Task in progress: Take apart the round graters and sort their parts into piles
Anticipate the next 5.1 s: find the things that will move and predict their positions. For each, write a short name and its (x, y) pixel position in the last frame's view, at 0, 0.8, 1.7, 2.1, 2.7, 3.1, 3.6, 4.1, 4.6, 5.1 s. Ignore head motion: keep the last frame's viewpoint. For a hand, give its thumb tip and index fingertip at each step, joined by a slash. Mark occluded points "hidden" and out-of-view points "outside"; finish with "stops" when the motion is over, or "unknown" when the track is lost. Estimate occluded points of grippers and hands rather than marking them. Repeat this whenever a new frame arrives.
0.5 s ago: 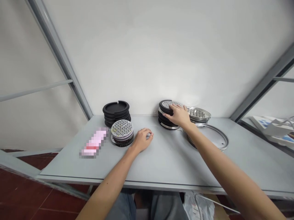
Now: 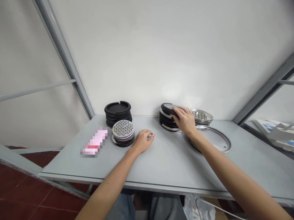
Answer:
black plastic grater base: (172, 112) (154, 137) (157, 142) (159, 142) (158, 142) (159, 142) (158, 139) (157, 139) (157, 137) (157, 135)
silver perforated grater disc: (172, 107) (155, 131) (156, 137) (158, 138) (158, 138) (159, 137) (159, 134) (159, 133) (161, 133) (168, 126)
left hand: (153, 135)/(154, 135) (147, 129)/(145, 124) (146, 135)/(151, 129) (158, 149)/(152, 127) (159, 152)/(154, 128) (160, 151)/(156, 129) (161, 147)/(161, 136) (161, 146)/(160, 135) (160, 144)/(159, 135) (151, 133)/(150, 129)
right hand: (172, 115)/(171, 108) (162, 144)/(158, 138) (160, 151)/(157, 140) (162, 154)/(158, 133) (164, 153)/(160, 134) (165, 152)/(161, 134) (164, 145)/(162, 133) (164, 143)/(159, 135) (166, 141)/(162, 134) (180, 127)/(176, 125)

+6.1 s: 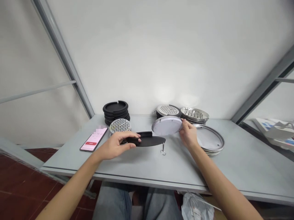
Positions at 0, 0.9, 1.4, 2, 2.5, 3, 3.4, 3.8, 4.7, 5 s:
black plastic grater base: (144, 140) (105, 105) (111, 105) (113, 105) stops
silver perforated grater disc: (167, 118) (153, 134) (152, 136) (152, 136) (152, 136) (152, 136) (152, 136) (154, 136) stops
left hand: (135, 144)/(140, 140) (106, 113)/(105, 110) (108, 110)/(109, 106) (108, 104)/(106, 104) (108, 106)/(108, 105) unknown
right hand: (183, 120)/(176, 119) (156, 145)/(154, 141) (150, 140)/(147, 138) (122, 111)/(129, 103) (120, 111)/(125, 103) (120, 111)/(125, 104) (126, 111)/(129, 103) (157, 129)/(154, 126) (158, 146)/(155, 129) (157, 145)/(156, 129)

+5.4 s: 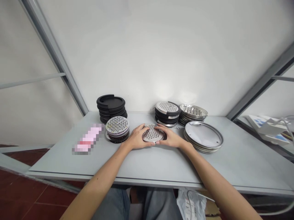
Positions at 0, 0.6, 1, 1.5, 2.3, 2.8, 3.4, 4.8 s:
left hand: (154, 145)/(149, 128) (153, 148)/(151, 129) (153, 148)/(152, 129) (153, 147)/(151, 128) (153, 147)/(151, 128) (154, 142)/(151, 127) (153, 140)/(151, 127) (151, 134)/(152, 128)
right hand: (157, 143)/(155, 127) (157, 142)/(155, 128) (157, 141)/(155, 128) (156, 140)/(156, 127) (156, 140)/(156, 125) (156, 138)/(155, 123) stops

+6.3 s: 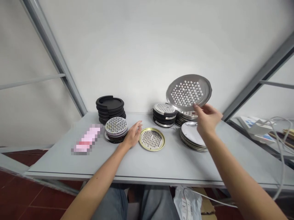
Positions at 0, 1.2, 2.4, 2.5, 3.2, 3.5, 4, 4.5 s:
silver perforated grater disc: (189, 93) (190, 109) (190, 111) stops
gold-rimmed metal tray with toothed insert: (152, 139) (152, 139) (152, 139) (153, 139) (155, 143) (154, 143) (154, 143) (154, 147)
left hand: (141, 127)/(142, 121) (142, 128)/(141, 119) (151, 149)/(148, 129) (150, 146)/(147, 128) (150, 151)/(150, 131) (146, 145)/(150, 131) (143, 140)/(149, 132) (144, 140)/(150, 132)
right hand: (195, 106)/(197, 104) (197, 110)/(202, 111) (156, 131)/(152, 129) (156, 131)/(153, 129) (154, 133)/(152, 134) stops

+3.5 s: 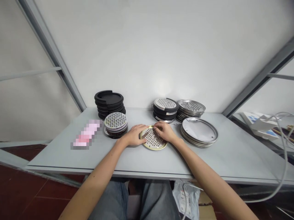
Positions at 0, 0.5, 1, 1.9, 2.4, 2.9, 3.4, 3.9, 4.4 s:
gold-rimmed metal tray with toothed insert: (154, 138) (153, 138) (153, 142) (150, 144) stops
left hand: (146, 140)/(150, 127) (143, 136)/(148, 128) (144, 135)/(150, 127) (141, 131)/(147, 129) stops
right hand: (155, 128)/(153, 129) (156, 127)/(154, 129) (156, 128)/(153, 128) (155, 133)/(155, 133) (156, 134)/(156, 134) stops

